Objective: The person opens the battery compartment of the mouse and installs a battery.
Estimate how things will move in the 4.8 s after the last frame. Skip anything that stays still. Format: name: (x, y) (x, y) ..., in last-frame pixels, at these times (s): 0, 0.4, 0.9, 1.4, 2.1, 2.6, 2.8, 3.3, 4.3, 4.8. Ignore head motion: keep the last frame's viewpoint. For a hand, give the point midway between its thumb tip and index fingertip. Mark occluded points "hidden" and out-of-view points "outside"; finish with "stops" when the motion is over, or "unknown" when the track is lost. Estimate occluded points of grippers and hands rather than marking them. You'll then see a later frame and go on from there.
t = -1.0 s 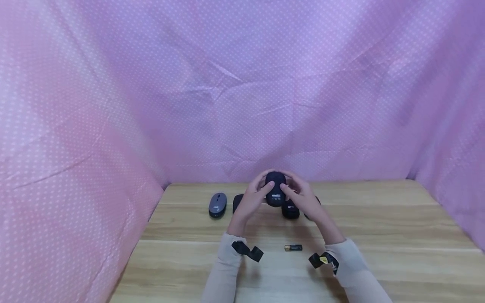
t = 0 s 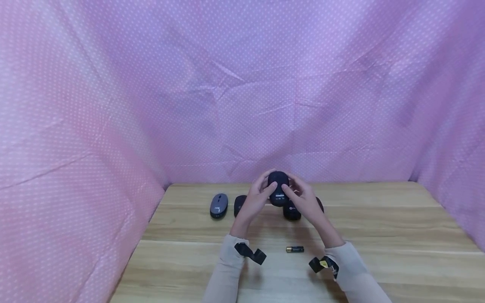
black wireless mouse: (279, 189) (279, 186) (274, 181) (274, 184) (275, 195) (272, 198) (266, 193) (262, 186) (266, 187) (266, 188)
black battery cover: hidden (282, 172) (279, 168) (280, 171) (283, 181) (287, 182) (288, 184) (280, 204) (273, 230) (273, 232)
left hand: (275, 176) (275, 173) (274, 171) (276, 174) (278, 186) (274, 188) (266, 183) (259, 175) (264, 177) (264, 178)
right hand: (282, 180) (283, 177) (280, 171) (280, 174) (284, 182) (289, 184) (290, 187) (280, 206) (271, 231) (271, 235)

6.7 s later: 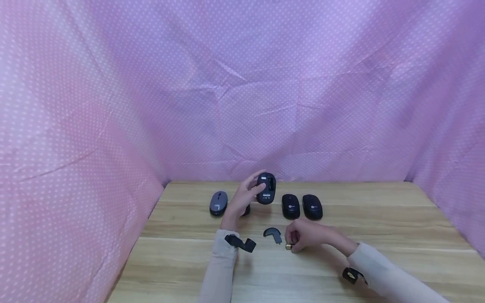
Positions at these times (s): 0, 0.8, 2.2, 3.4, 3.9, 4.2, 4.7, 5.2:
black wireless mouse: (265, 189) (266, 189) (271, 191) (275, 191) stops
black and gold AA battery: (293, 246) (286, 220) (279, 185) (281, 186) stops
left hand: (263, 178) (264, 179) (270, 180) (275, 180) (275, 181) stops
right hand: (291, 251) (286, 221) (280, 182) stops

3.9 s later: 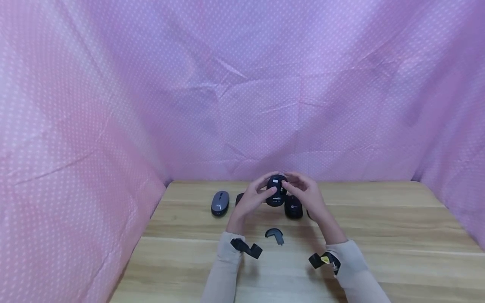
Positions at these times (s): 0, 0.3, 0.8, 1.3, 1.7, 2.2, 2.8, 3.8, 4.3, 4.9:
black wireless mouse: (276, 191) (277, 189) (278, 191) (278, 191) (279, 193) (281, 193) (282, 195) (267, 189) stops
black and gold AA battery: (281, 186) (282, 185) (283, 186) (284, 188) (284, 188) (286, 189) (287, 192) (272, 185) stops
left hand: (276, 181) (277, 181) (278, 182) (279, 183) (278, 184) (281, 185) (281, 184) (264, 179) (259, 178) (260, 178)
right hand: (283, 180) (283, 181) (283, 182) (284, 183) (283, 184) (284, 185) (285, 185) (278, 197) (275, 225) (274, 238)

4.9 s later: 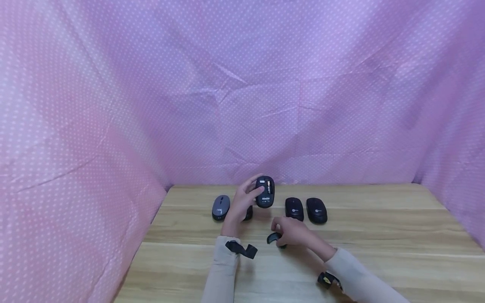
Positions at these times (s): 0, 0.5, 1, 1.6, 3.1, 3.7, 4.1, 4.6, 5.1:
black wireless mouse: (264, 192) (266, 192) (264, 192) (269, 193) (276, 198) (277, 196) stops
black battery cover: (275, 237) (278, 234) (280, 211) (287, 184) (284, 183) (281, 184) (280, 182) hidden hidden
left hand: (260, 182) (261, 182) (261, 181) (265, 183) (274, 187) (273, 185) stops
right hand: (275, 241) (278, 238) (279, 215) (286, 190) (282, 184) (280, 185) stops

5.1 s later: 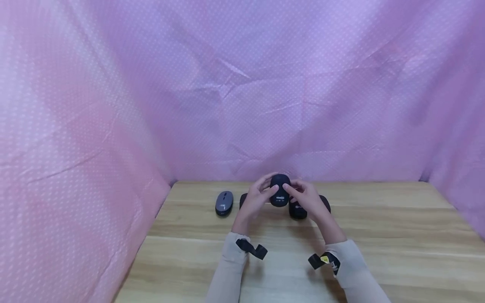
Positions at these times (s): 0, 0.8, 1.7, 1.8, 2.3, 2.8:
black wireless mouse: (280, 190) (284, 190) (304, 186) (310, 187) (335, 197) (341, 204)
left hand: (277, 180) (278, 188) (303, 187) (310, 188) (334, 197) (339, 207)
right hand: (283, 185) (289, 190) (308, 185) (314, 186) (341, 200) (347, 208)

